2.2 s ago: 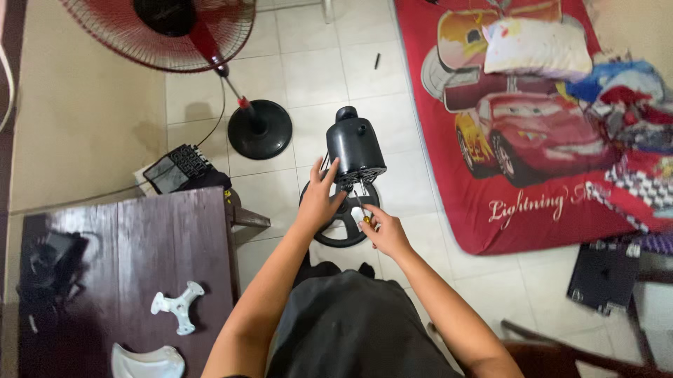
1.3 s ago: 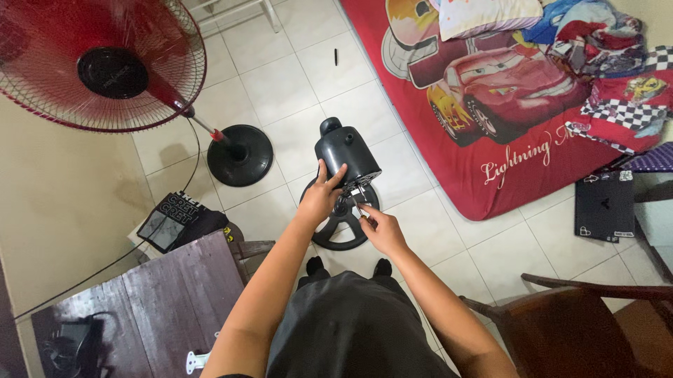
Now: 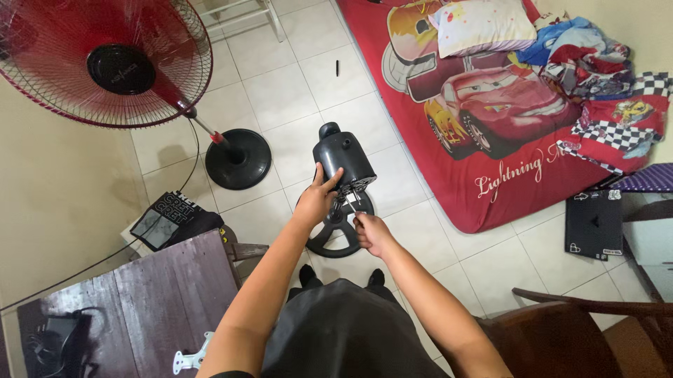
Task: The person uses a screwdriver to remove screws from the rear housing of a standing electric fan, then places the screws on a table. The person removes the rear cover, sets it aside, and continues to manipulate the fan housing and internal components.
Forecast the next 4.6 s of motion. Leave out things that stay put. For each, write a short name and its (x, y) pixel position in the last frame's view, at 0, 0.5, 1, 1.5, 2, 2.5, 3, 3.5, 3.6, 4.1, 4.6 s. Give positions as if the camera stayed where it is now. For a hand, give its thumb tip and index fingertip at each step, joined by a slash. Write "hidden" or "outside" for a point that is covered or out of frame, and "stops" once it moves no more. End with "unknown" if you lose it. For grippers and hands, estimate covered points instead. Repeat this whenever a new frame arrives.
yellow-handled screwdriver: (356, 215) (356, 213) (356, 214) (357, 218) (354, 222) (348, 222) stops
left hand: (335, 195)/(344, 169) (335, 193)/(341, 169) (333, 194)/(339, 167) (332, 195)/(339, 169) (315, 206)/(318, 202) (332, 198)/(339, 195) stops
right hand: (358, 214)/(359, 224) (352, 213)/(358, 223) (363, 212)/(355, 225) (350, 224)/(359, 222) (352, 222)/(354, 225) (352, 220)/(343, 228) (347, 223)/(347, 224) (347, 221)/(342, 226) (346, 222)/(344, 224) (351, 222)/(341, 228) (345, 222)/(346, 223)

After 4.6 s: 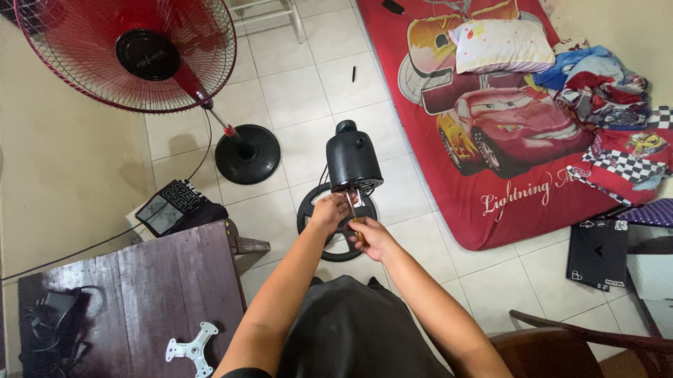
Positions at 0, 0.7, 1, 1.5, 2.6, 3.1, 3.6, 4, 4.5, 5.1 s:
yellow-handled screwdriver: (355, 222) (355, 222) (355, 223) (357, 224) (357, 220) (356, 225) (355, 225) (354, 223) (354, 227) (383, 258)
left hand: (341, 195)/(347, 194) (340, 195)/(347, 193) (341, 194)/(348, 193) (341, 195)/(349, 192) (340, 194)/(348, 193) (339, 194)/(348, 193) (340, 195)/(348, 193) (344, 192)/(347, 194) (344, 198)/(347, 200) (358, 260)/(360, 260)
right hand: (352, 222)/(353, 223) (353, 221)/(354, 224) (356, 218)/(352, 225) (354, 223)/(356, 224) (353, 216)/(355, 223) (354, 224)/(355, 225) (360, 224)/(353, 226) (355, 224)/(353, 227) (356, 230)/(355, 235) (373, 264)/(376, 264)

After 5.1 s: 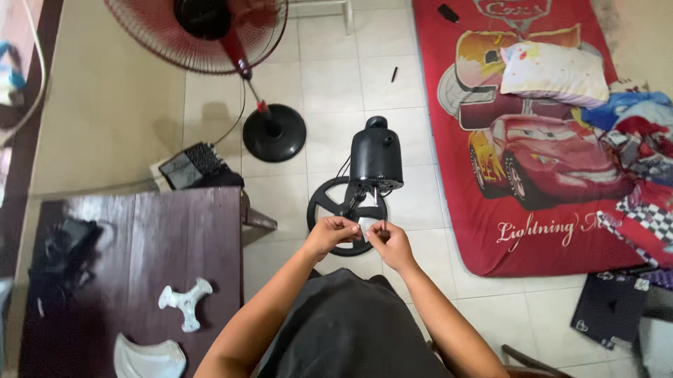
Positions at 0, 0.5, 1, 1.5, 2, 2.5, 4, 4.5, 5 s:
yellow-handled screwdriver: (379, 231) (309, 305) outside outside outside outside (343, 300) (329, 276) (346, 278)
black fan motor housing on stand: (376, 158) (376, 158) (376, 158) (376, 158) (376, 158) (376, 158) (328, 235) (330, 218) (336, 224)
small silver screw: (355, 228) (306, 306) outside outside outside outside hidden hidden hidden
left hand: (353, 227)/(356, 229) (305, 307)/(307, 306) outside outside outside outside (314, 272)/(307, 234) (324, 250)/(333, 203) (340, 253)/(331, 210)
right hand: (368, 234)/(370, 235) (305, 312)/(300, 310) outside outside outside outside (337, 303)/(343, 305) (323, 281)/(329, 282) (340, 283)/(345, 282)

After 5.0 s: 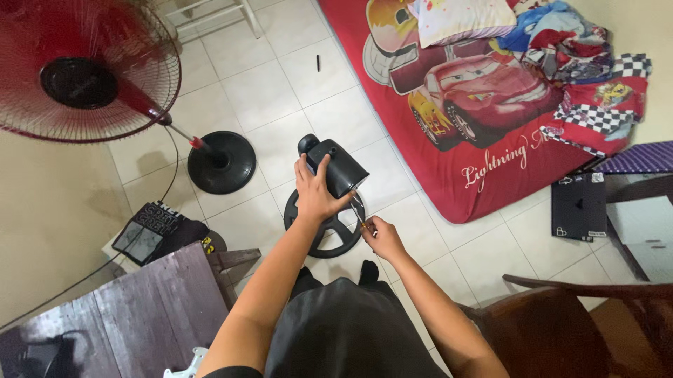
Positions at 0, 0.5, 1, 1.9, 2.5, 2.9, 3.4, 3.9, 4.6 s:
left hand: (353, 196)/(327, 155) (359, 198)/(325, 157) (355, 205)/(325, 159) (349, 209)/(331, 161) stops
right hand: (362, 230)/(366, 228) (370, 227)/(373, 222) (372, 229)/(371, 220) (373, 219)/(366, 229) (363, 219)/(371, 225) (372, 214)/(373, 221) (368, 224)/(376, 222) (364, 226)/(369, 224) (361, 227)/(364, 223)

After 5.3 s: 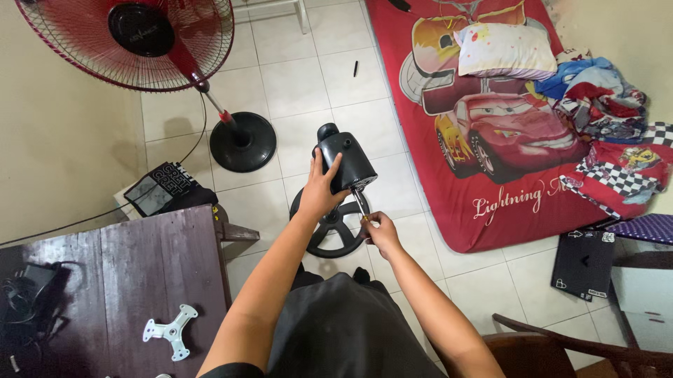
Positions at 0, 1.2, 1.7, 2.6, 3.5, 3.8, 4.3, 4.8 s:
yellow-handled screwdriver: (366, 217) (365, 216) (363, 215) (363, 221) (364, 216) (365, 219) (365, 222) (353, 238)
black fan motor housing on stand: (346, 162) (344, 163) (341, 162) (341, 162) (341, 162) (342, 162) (342, 166) (309, 160)
left hand: (350, 197)/(342, 153) (349, 193)/(352, 189) (346, 193)/(350, 190) (346, 192)/(352, 191) (345, 191)/(350, 190) (348, 192)/(351, 190) (350, 196)/(350, 194) (324, 233)/(328, 232)
right hand: (362, 221)/(366, 220) (360, 219)/(363, 221) (360, 220)/(367, 221) (365, 219)/(359, 224) (363, 219)/(365, 220) (367, 215)/(360, 221) (365, 221)/(365, 227) (350, 245)/(357, 249)

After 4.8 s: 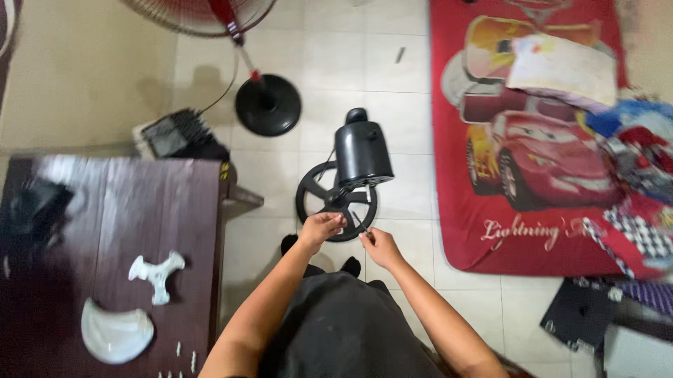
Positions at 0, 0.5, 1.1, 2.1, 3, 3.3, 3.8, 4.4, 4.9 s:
yellow-handled screwdriver: (365, 230) (266, 274) (152, 358) (125, 376) (169, 317) (260, 285) (345, 252) (354, 233) (344, 226)
black fan motor housing on stand: (363, 153) (363, 153) (363, 153) (363, 153) (363, 153) (363, 153) (363, 153) (327, 169) (324, 172)
small silver screw: (343, 220) (273, 268) (187, 338) outside (148, 371) (148, 371) (148, 371) (148, 371) hidden
left hand: (338, 217)/(342, 217) (264, 275)/(267, 272) (165, 361)/(170, 358) outside (135, 376)/(129, 371) (217, 328)/(216, 321) (306, 267)/(306, 262) (326, 215)/(332, 212) (326, 209)/(337, 205)
right hand: (360, 236)/(366, 241) (262, 281)/(258, 275) (153, 370)/(147, 368) (127, 375)/outside (169, 328)/(173, 320) (257, 296)/(259, 289) (346, 261)/(343, 254) (350, 240)/(352, 226) (339, 231)/(343, 219)

